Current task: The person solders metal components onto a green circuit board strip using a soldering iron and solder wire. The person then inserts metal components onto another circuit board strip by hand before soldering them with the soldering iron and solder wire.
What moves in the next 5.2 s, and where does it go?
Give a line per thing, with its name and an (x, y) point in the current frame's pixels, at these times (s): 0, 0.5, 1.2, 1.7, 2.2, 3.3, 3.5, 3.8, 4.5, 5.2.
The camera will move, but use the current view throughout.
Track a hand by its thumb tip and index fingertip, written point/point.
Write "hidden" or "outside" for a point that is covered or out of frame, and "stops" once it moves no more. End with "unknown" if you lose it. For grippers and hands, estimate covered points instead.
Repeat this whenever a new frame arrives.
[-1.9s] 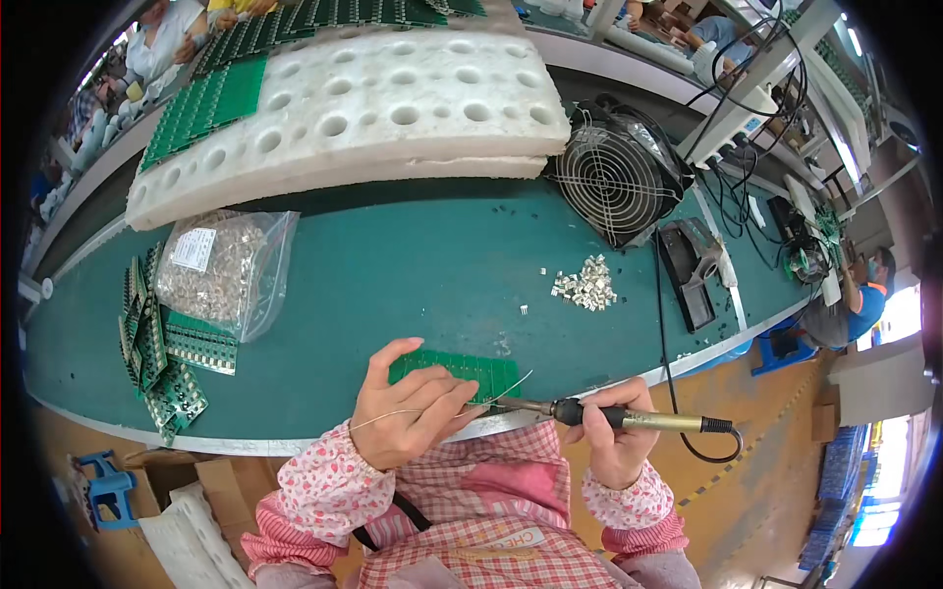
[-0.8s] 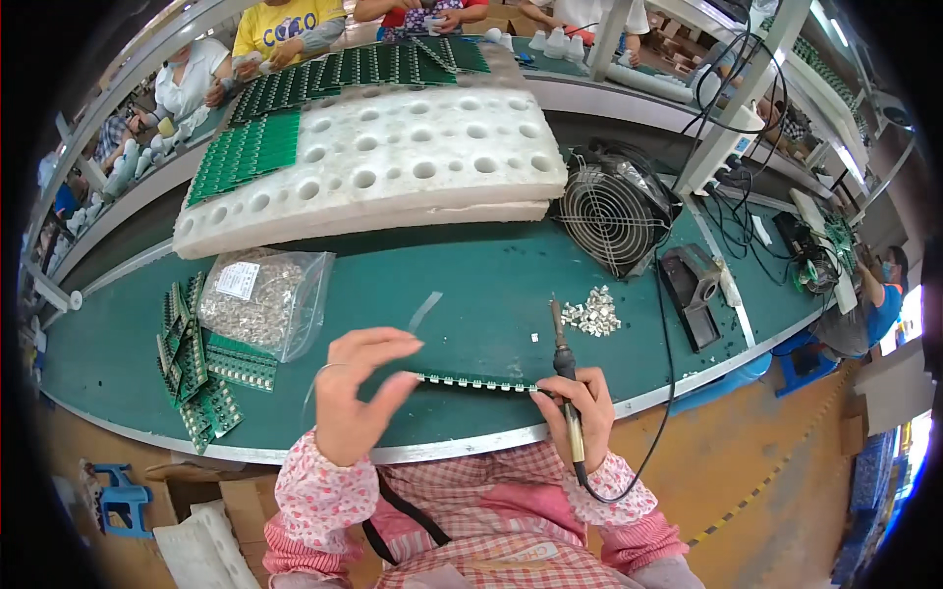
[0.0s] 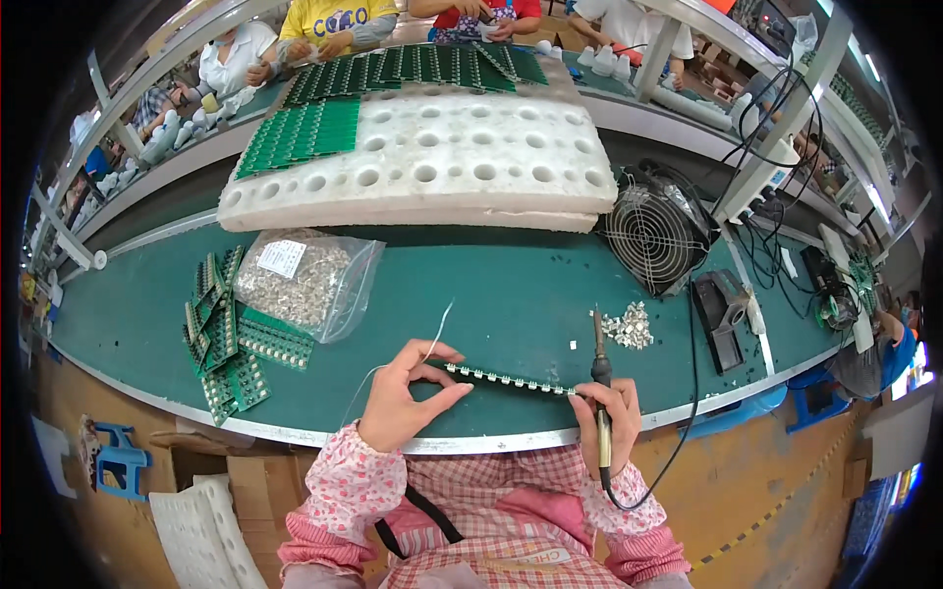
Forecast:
solder wire: (413, 362) (433, 365) (441, 373) (454, 371) (455, 373) (463, 371) (464, 374) (463, 377) (422, 364) (406, 360)
left hand: (461, 391)/(451, 356) (483, 387)/(468, 354) (488, 395)/(477, 371) (487, 392)/(484, 375) (487, 387)/(485, 370) (485, 376)/(483, 372) (482, 377)/(484, 371) (480, 382)/(484, 374) (468, 384)/(461, 356) (446, 375)/(442, 362)

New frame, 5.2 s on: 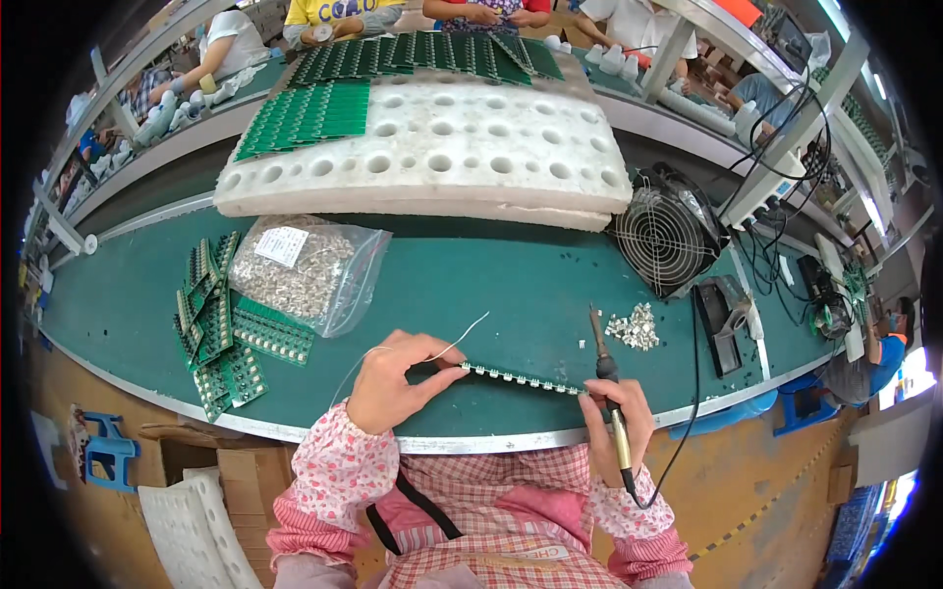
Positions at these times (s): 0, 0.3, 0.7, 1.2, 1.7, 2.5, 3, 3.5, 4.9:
soldering iron: (613, 401) (613, 405) (616, 399) (610, 411) (590, 433) (592, 426) (605, 437) (675, 452) (658, 463)
green circuit board strip: (517, 378) (518, 380) (525, 376) (522, 385) (520, 405) stops
solder wire: (413, 356) (414, 365) (412, 356) (406, 368) (414, 382) (427, 404) (496, 459) (497, 437) (498, 439)
left hand: (454, 372)/(451, 359) (458, 375)/(453, 367) (452, 373)/(451, 361) (444, 388)/(442, 372) (448, 436)/(461, 418) (459, 423)/(461, 382) (537, 467)/(527, 462) (544, 445)/(527, 453) (542, 450)/(528, 454)
right hand: (586, 401)/(595, 382) (585, 404)/(594, 388) (584, 402)/(597, 380) (580, 413)/(594, 389) (573, 436)/(571, 422) (575, 432)/(575, 416) (581, 461)/(590, 442) (664, 444)/(657, 439) (643, 459)/(640, 454)

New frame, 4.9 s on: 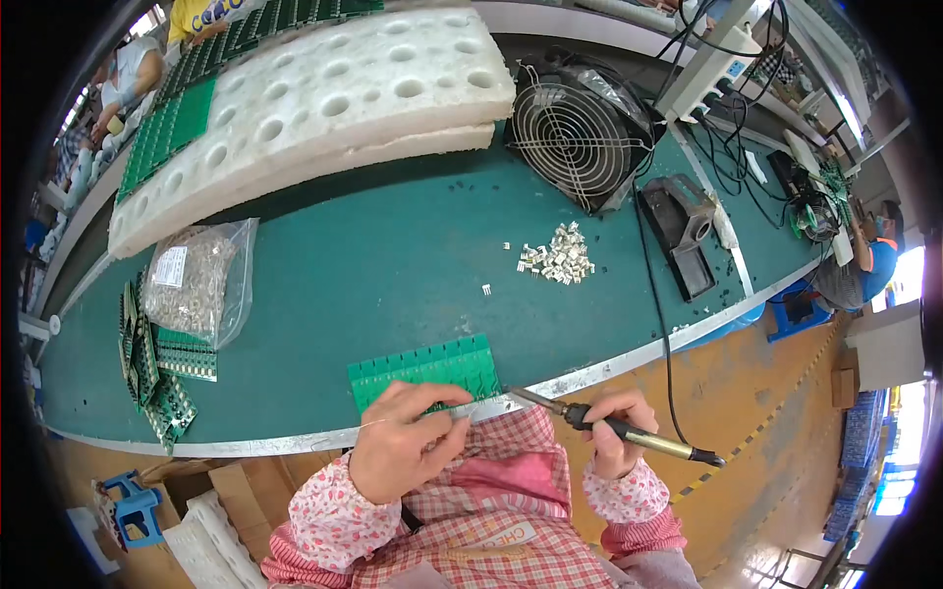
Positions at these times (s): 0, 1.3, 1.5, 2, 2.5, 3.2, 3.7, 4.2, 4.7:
soldering iron: (613, 426) (594, 435) (611, 427) (596, 431) (611, 436) (586, 436) (573, 437) (577, 439) (560, 445)
solder wire: (405, 421) (392, 421) (382, 423) (390, 412) (379, 411) (372, 412) (365, 412) (361, 410) (356, 412)
left hand: (461, 427)/(443, 434) (451, 425)/(429, 434) (442, 428)/(423, 437) (456, 424)/(439, 428) (445, 423)/(426, 432) (439, 427)/(417, 435) (429, 427)/(411, 434) (425, 428)/(406, 435) (418, 428)/(400, 435)
right hand: (592, 423)/(589, 414) (584, 424)/(573, 423) (615, 417)/(604, 415) (583, 420)/(584, 417) (596, 426)/(595, 421) (574, 430)/(574, 423) (552, 427)/(555, 424) (556, 431)/(562, 427) (542, 435)/(545, 428)

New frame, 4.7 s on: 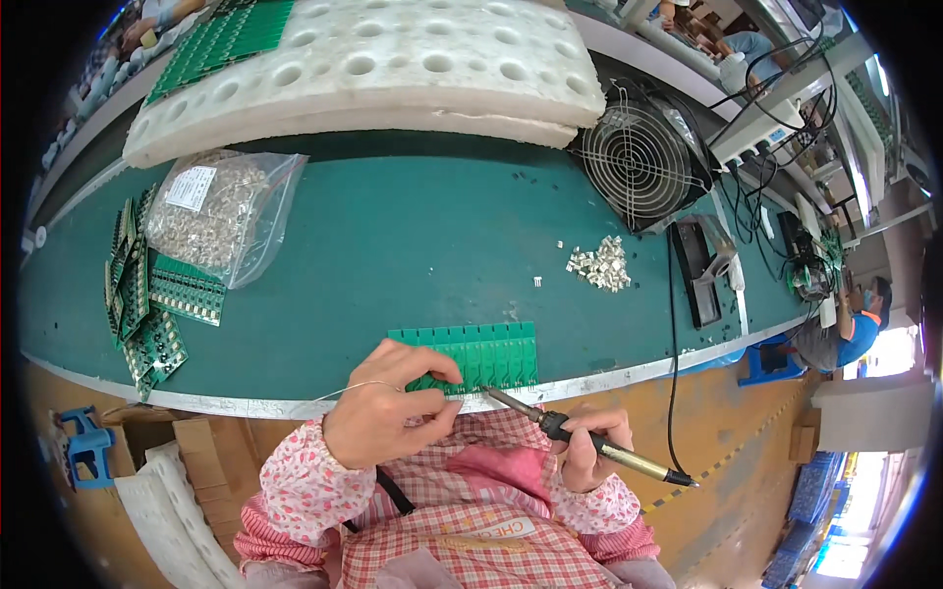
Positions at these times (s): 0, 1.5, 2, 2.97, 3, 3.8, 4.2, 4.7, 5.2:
soldering iron: (586, 439) (570, 444) (579, 440) (555, 447) (555, 446) (545, 448) (544, 449) (550, 447) (535, 447)
solder wire: (383, 383) (376, 391) (362, 386) (367, 389) (367, 388) (357, 384) (357, 383) (344, 381) (346, 386)
left hand: (449, 408)/(429, 413) (445, 409)/(421, 414) (434, 406)/(411, 414) (428, 411)/(412, 413) (427, 412)/(411, 414) (414, 413)/(401, 413) (417, 411)/(402, 412) (407, 412)/(389, 415) (403, 413)/(391, 411)
right hand: (571, 428)/(574, 422) (551, 434)/(554, 428) (569, 434)/(568, 425) (540, 438)/(543, 430) (540, 438)/(543, 430) (527, 437)/(532, 427) (524, 439)/(531, 429) (531, 437)/(537, 431) (515, 435)/(519, 429)

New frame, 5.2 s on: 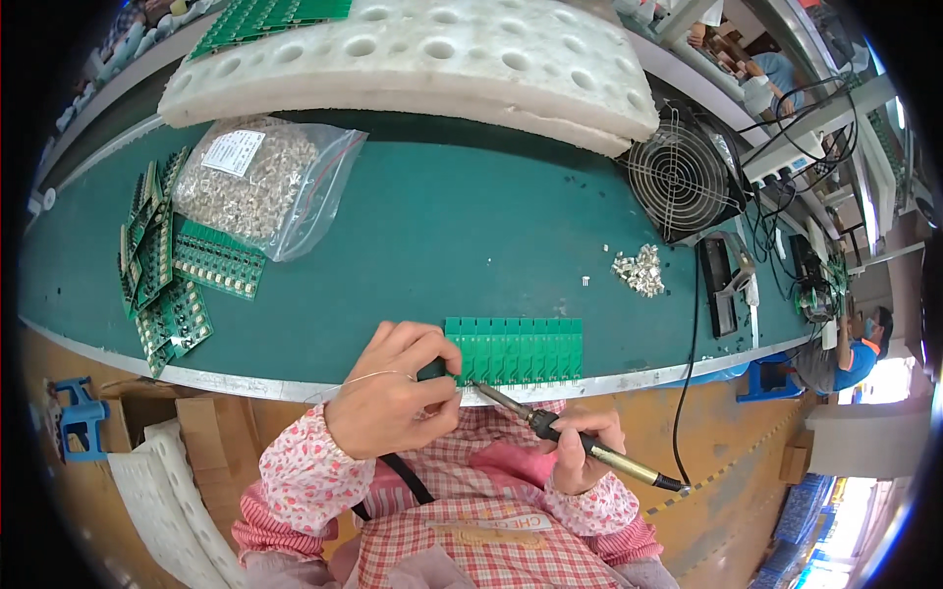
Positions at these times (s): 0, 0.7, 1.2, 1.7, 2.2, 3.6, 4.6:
soldering iron: (578, 439) (587, 437) (566, 437) (563, 440) (576, 442) (610, 347) (539, 374)
green circuit board strip: (513, 350) (513, 352) (513, 352) (513, 350) (512, 354) (513, 323) (530, 292)
solder wire: (392, 373) (384, 371) (377, 371) (382, 369) (376, 369) (373, 284) (362, 255)
left hand: (450, 403)/(438, 400) (444, 399)/(430, 402) (435, 399)/(419, 405) (438, 398)/(424, 403) (434, 398)/(414, 405) (433, 325)/(448, 305) (392, 251)/(387, 278)
right hand: (558, 427)/(563, 422) (573, 428)/(577, 422) (547, 428)/(553, 421) (542, 428)/(551, 421) (557, 433)/(562, 425) (585, 342)/(596, 324) (527, 382)/(524, 362)

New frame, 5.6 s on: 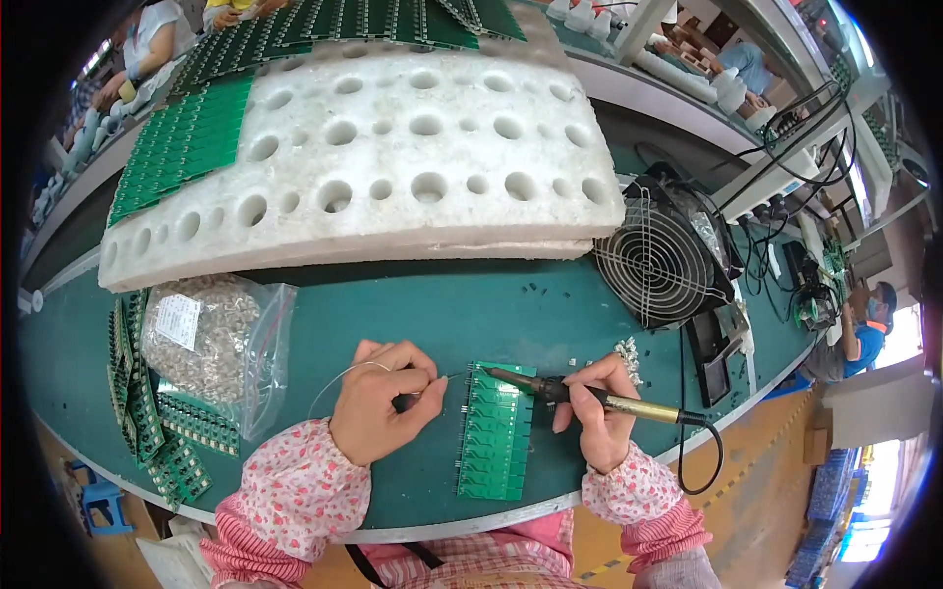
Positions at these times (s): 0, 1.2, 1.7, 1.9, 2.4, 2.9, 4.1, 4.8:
soldering iron: (592, 398) (586, 407) (583, 409) (590, 409) (593, 424) (586, 422) stops
right hand: (574, 386)/(575, 382) (564, 399)/(569, 391) (561, 401)/(566, 393) (568, 399)/(571, 392) (578, 412)/(577, 407) (570, 412)/(570, 406) stops

